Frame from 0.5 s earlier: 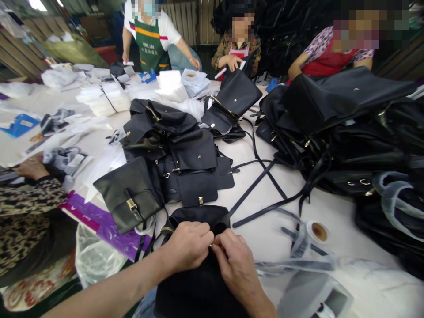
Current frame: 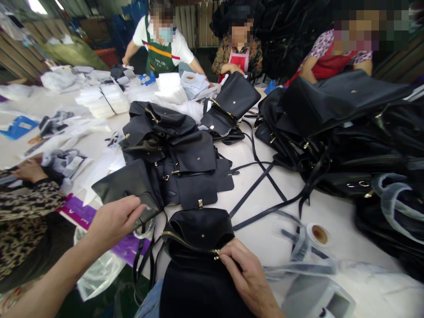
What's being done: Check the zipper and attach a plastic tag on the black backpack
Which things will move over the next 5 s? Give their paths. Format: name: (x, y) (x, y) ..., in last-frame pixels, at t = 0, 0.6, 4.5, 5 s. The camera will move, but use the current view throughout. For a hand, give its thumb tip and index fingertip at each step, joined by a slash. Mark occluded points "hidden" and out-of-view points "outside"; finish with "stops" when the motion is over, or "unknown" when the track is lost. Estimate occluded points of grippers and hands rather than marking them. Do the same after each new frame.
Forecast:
black backpack with gold zipper: (199, 265) (190, 257) (349, 86) (349, 86)
black backpack with gold zipper: (126, 190) (126, 190) hidden (127, 199)
left hand: (141, 208)/(135, 218) (174, 237)/(186, 225) unknown
right hand: (223, 254)/(223, 266) (225, 236)/(224, 245) unknown

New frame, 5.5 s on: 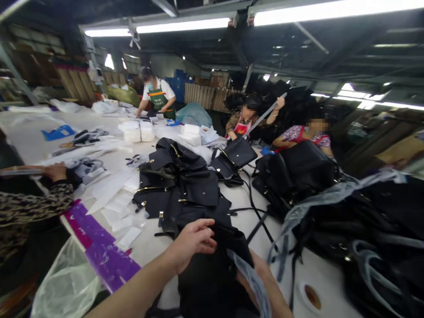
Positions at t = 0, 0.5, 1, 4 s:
black backpack with gold zipper: (212, 269) (226, 282) (223, 281) (253, 265)
left hand: (211, 232)/(213, 226) (209, 259)/(213, 262) (212, 270)/(214, 266) (274, 290)/(261, 297)

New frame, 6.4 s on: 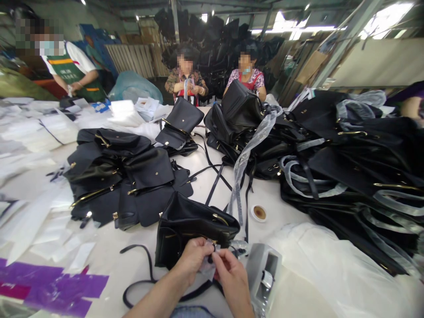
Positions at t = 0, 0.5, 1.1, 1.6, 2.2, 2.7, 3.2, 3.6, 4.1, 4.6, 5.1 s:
small translucent plastic tag: (208, 265) (210, 269) (214, 266) (215, 266) (214, 265) (209, 265) (212, 268) (213, 273) (212, 269) (206, 275) (209, 275)
left hand: (217, 248)/(211, 250) (221, 251)/(215, 252) (220, 252)/(215, 250) (218, 254)/(216, 251) (217, 253)/(212, 254) (211, 255)/(212, 254) (217, 251)/(214, 256) (217, 255)/(211, 258) (217, 246)/(211, 256) (215, 250)/(209, 260) (217, 256)/(210, 262)
right hand: (213, 253)/(212, 260) (214, 254)/(215, 264) (219, 250)/(218, 256) (221, 247)/(220, 251) (216, 248)/(213, 251) (216, 251)/(215, 258) (215, 252)/(216, 259) (213, 257)/(214, 259) (212, 256)/(211, 262) stops

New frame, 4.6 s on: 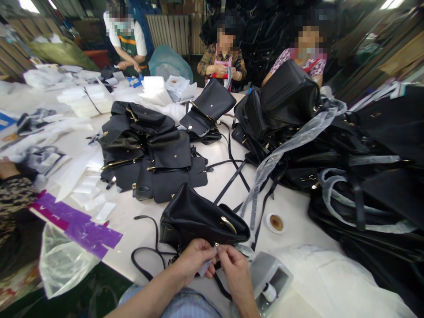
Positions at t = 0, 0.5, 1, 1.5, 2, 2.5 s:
left hand: (221, 247)/(212, 252) (222, 253)/(212, 255) (219, 245)/(212, 254) (215, 258)/(210, 259) (210, 261)/(206, 262) (208, 259)/(211, 265)
right hand: (217, 248)/(214, 256) (218, 249)/(216, 258) (216, 250)/(215, 257) (215, 252)/(216, 262) (212, 252)/(215, 262) (211, 256)/(214, 267)

